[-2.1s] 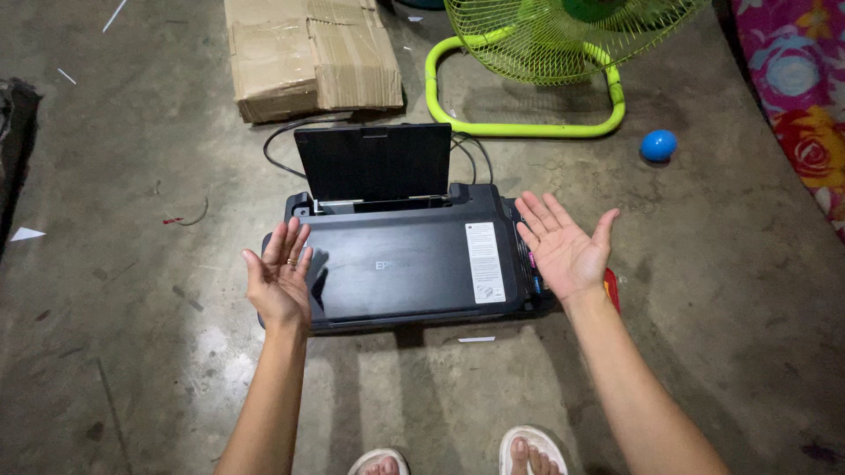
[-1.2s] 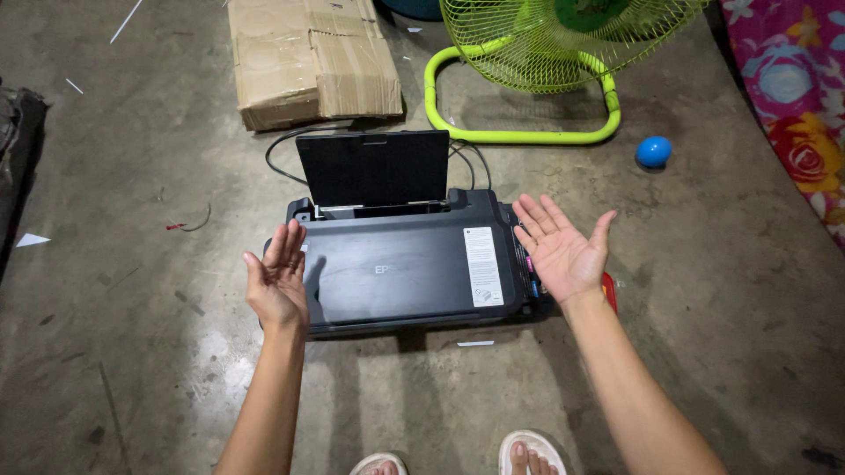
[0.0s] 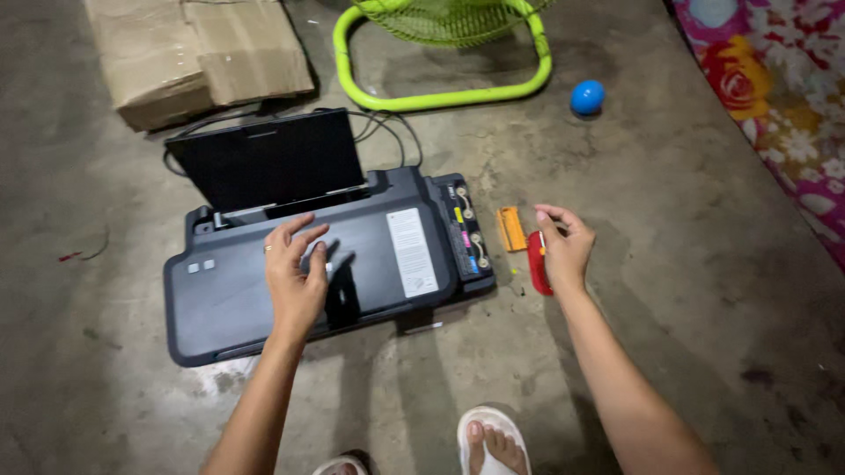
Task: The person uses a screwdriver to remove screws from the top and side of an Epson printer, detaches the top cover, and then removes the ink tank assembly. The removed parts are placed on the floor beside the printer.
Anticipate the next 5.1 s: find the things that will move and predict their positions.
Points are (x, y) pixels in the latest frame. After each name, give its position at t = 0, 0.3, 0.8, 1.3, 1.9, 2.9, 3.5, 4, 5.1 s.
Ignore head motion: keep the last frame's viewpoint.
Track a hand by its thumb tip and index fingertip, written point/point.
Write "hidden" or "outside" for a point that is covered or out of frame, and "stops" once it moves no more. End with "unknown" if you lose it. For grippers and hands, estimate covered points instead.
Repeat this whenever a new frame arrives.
orange and black screwdriver: (544, 253) (544, 253) (550, 261) (534, 226) (430, 205) (402, 170) (384, 147) (376, 158) (386, 155)
left hand: (320, 245)/(325, 229) (373, 239)/(380, 231) (416, 256)/(425, 247) (399, 249)/(405, 240) (379, 246)/(374, 216) (410, 239)/(396, 202) (401, 233)/(394, 200) (359, 210)/(360, 197) (381, 196)/(374, 183)
right hand: (541, 216)/(538, 211) (567, 251)/(569, 241) (541, 279)/(555, 272) (530, 246)/(535, 238) (443, 226)/(451, 211) (415, 180)/(421, 166) (379, 140)/(396, 138) (380, 153)/(394, 151) (384, 139)/(396, 131)

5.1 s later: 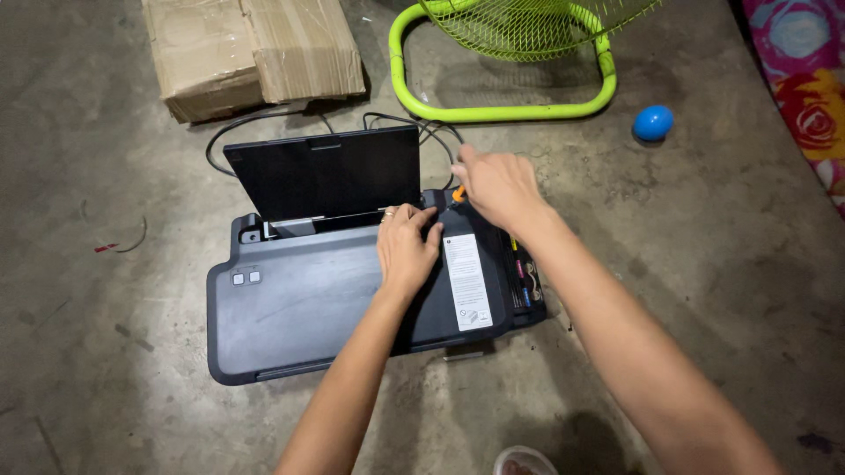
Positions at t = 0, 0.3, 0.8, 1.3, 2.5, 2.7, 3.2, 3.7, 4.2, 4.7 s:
left hand: (439, 226)/(433, 211) (442, 227)/(437, 211) (445, 226)/(442, 208) (452, 207)/(444, 198) (445, 228)/(425, 204) (444, 228)/(426, 204) (445, 227)/(424, 204) (444, 227)/(423, 202) (443, 216)/(435, 201) (447, 215)/(440, 200)
right hand: (454, 168)/(466, 159) (463, 184)/(463, 168) (480, 197)/(452, 185) (439, 183)/(423, 148) (440, 196)/(427, 168) (441, 182)/(439, 131) (456, 181)/(462, 172) (463, 197)/(444, 196) (458, 187)/(444, 170) (456, 194)/(453, 189)

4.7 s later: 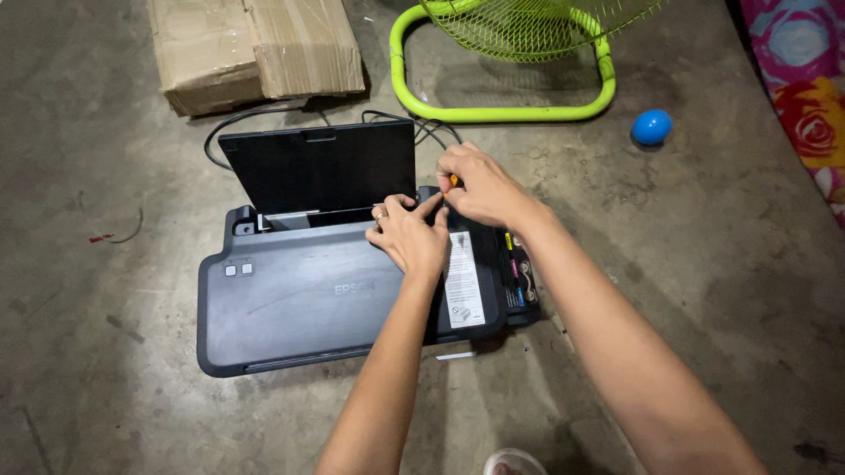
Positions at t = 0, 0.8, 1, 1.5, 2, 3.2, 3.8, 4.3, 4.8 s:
orange and black screwdriver: (453, 181) (452, 177) (454, 179) (463, 182) (509, 233) hidden hidden (469, 264) (343, 224)
left hand: (447, 211)/(440, 197) (451, 213)/(436, 192) (450, 212)/(439, 196) (446, 210)/(443, 202) (457, 218)/(452, 216) (569, 336)/(567, 322) (559, 308)/(561, 298) (406, 325)/(410, 317) (257, 282)/(249, 271)
right hand: (456, 190)/(453, 185) (456, 187)/(450, 164) (460, 187)/(452, 169) (474, 185)/(466, 173) (514, 201)/(504, 190) (584, 304)/(589, 304) (612, 277)/(605, 255) (477, 241)/(466, 230) (361, 212)/(360, 194)

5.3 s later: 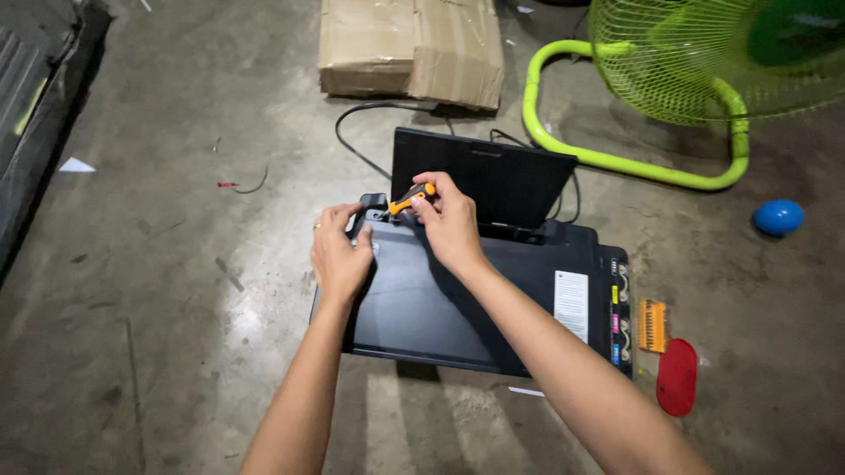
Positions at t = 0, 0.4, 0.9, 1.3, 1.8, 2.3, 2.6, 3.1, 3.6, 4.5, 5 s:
orange and black screwdriver: (409, 198) (399, 197) (377, 209) (371, 210) (364, 210) (356, 210) (369, 178) hidden hidden (361, 180) (362, 182)
left hand: (367, 230)/(359, 209) (368, 227)/(362, 213) (371, 226)/(365, 211) (360, 226)/(361, 215) (370, 223)/(365, 212) (368, 212)/(364, 203) stops
right hand: (414, 200)/(417, 181) (403, 197)/(405, 179) (368, 196)/(380, 178) (344, 193)/(365, 183) (365, 218)/(362, 189) (342, 188)/(358, 166) (352, 175)/(374, 182) (369, 207)/(351, 189) (354, 192)/(355, 162) (354, 184)/(366, 184) (363, 196)/(360, 182)

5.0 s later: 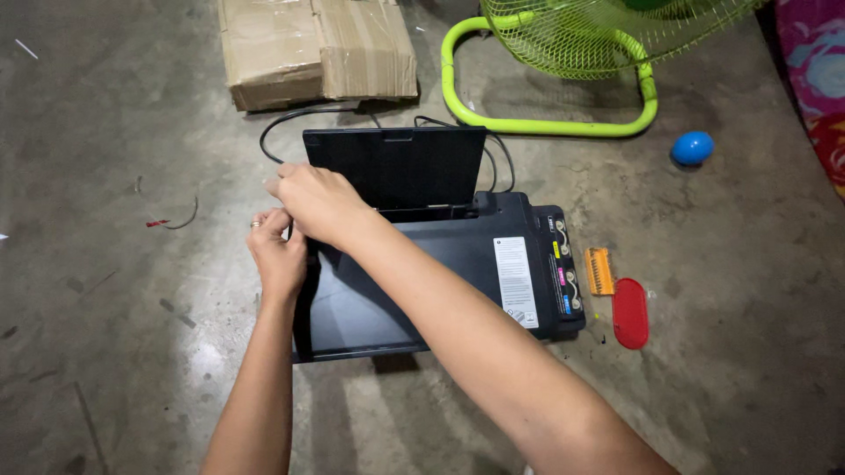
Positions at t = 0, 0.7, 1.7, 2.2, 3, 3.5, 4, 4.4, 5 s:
orange and black screwdriver: (284, 195) (285, 199) (288, 199) (279, 197) (297, 219) (298, 203) (297, 215) (300, 216) (337, 200)
left hand: (301, 217)/(299, 220) (301, 219)/(295, 231) (302, 224)/(299, 222) (300, 220)/(299, 214) (301, 235)/(297, 213) (306, 235)/(304, 220) (310, 229)/(304, 225) stops
right hand: (287, 208)/(282, 195) (277, 205)/(291, 200) (280, 209)/(284, 185) (288, 207)/(281, 196) (284, 199)/(278, 193) (297, 210)/(275, 181) (295, 215)/(286, 203) (300, 221)/(291, 211) (351, 198)/(342, 179)

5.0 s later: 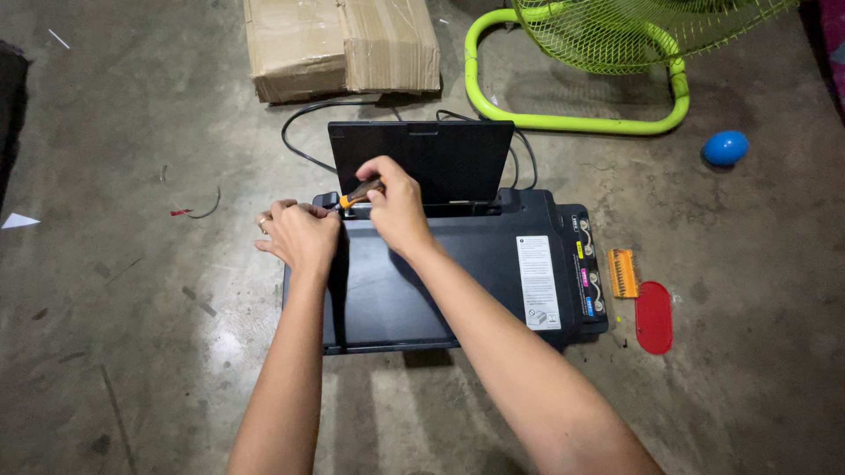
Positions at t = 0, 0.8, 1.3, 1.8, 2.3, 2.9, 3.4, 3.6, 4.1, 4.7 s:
orange and black screwdriver: (358, 194) (402, 203) (437, 220) (439, 230) (410, 261) (410, 262) (514, 234) (610, 270) (664, 348) (651, 323)
left hand: (328, 218)/(325, 218) (331, 219)/(315, 213) (320, 210)/(312, 212) (318, 223)/(305, 215) (322, 219)/(315, 214) (324, 217)/(316, 217) (474, 200)/(476, 202) (581, 228)/(577, 227) (621, 322)/(622, 311) (591, 281)/(590, 282)
right hand: (371, 192)/(363, 173) (430, 204)/(436, 185) (465, 217)/(462, 202) (467, 220)/(459, 208) (414, 224)/(400, 222) (401, 233)/(405, 219) (490, 192)/(483, 210) (594, 230)/(590, 237) (648, 319)/(654, 325) (630, 289)/(642, 302)

